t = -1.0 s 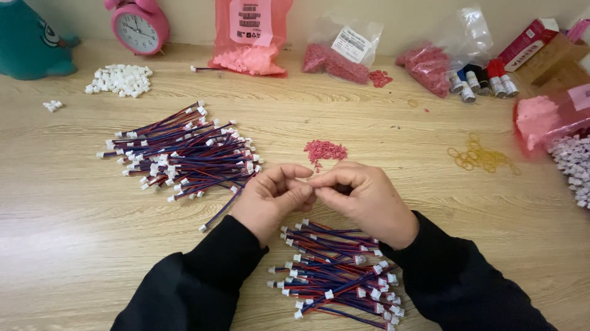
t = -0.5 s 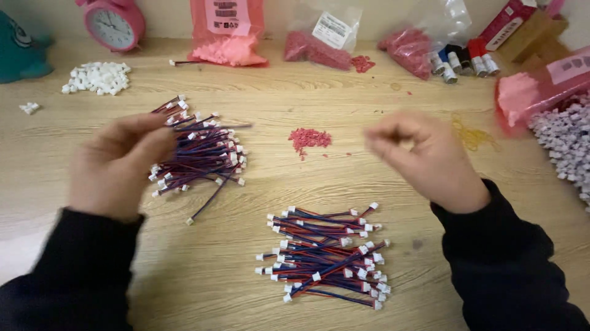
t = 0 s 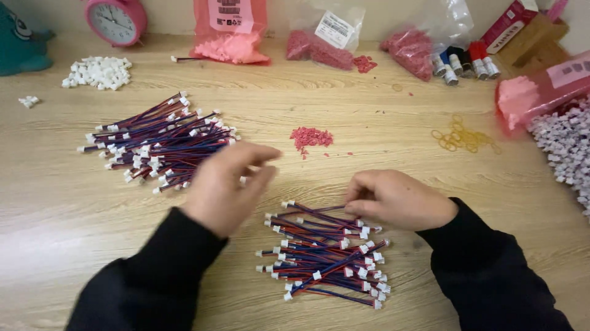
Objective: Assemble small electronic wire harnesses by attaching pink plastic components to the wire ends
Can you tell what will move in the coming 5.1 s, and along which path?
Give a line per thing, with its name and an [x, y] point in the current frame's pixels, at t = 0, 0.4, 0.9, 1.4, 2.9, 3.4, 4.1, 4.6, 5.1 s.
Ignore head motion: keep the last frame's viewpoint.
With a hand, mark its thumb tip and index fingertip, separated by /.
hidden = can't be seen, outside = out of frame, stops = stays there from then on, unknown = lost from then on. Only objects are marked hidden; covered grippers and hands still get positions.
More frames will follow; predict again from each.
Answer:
red and blue wire harness with white connectors: [321, 209] [338, 182] [333, 177] [323, 186] [321, 192] [320, 192] [293, 173] [309, 171] [306, 172]
tiny pink plastic piece: [350, 154] [350, 154] [350, 154] hidden [347, 156] [329, 138] [297, 166] [286, 167] [287, 174]
left hand: [266, 169]/[275, 155] [300, 196]/[308, 193] [296, 188]/[300, 181] [290, 183]/[299, 179] [290, 184]/[295, 178] [289, 188]/[294, 181] [282, 173]/[287, 165] [287, 170]/[284, 159] [289, 174]/[287, 160]
right hand: [348, 211]/[353, 204] [373, 175]/[369, 163] [373, 158]/[368, 156] [321, 155]/[327, 150] [346, 155]/[350, 153] [332, 139]/[332, 136] [300, 174]/[296, 162] [290, 175]/[283, 168] [286, 181]/[284, 170]

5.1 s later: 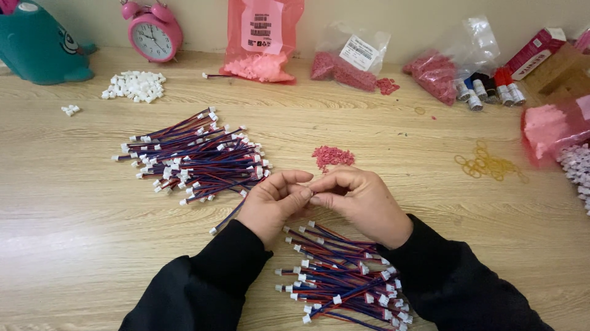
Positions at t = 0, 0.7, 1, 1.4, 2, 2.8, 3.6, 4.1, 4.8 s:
red and blue wire harness with white connectors: [330, 192] [331, 191] [332, 190] [333, 193] [330, 191] [204, 133] hidden hidden hidden
red and blue wire harness with white connectors: hidden hidden hidden hidden hidden [337, 237] [345, 208] [342, 203] [336, 198]
left hand: [311, 192]/[309, 178] [308, 190]/[306, 176] [309, 189]/[307, 175] [311, 193]/[311, 180] [306, 187]/[304, 172] [192, 136]/[195, 130] [318, 208]/[327, 203] [313, 194]/[318, 196] [305, 192]/[310, 185]
right hand: [309, 199]/[308, 189] [311, 194]/[312, 190] [313, 194]/[312, 188] [309, 197]/[310, 195] [317, 196]/[312, 187] [339, 244]/[344, 226] [360, 198]/[358, 201] [336, 178]/[339, 177] [334, 173]/[330, 169]

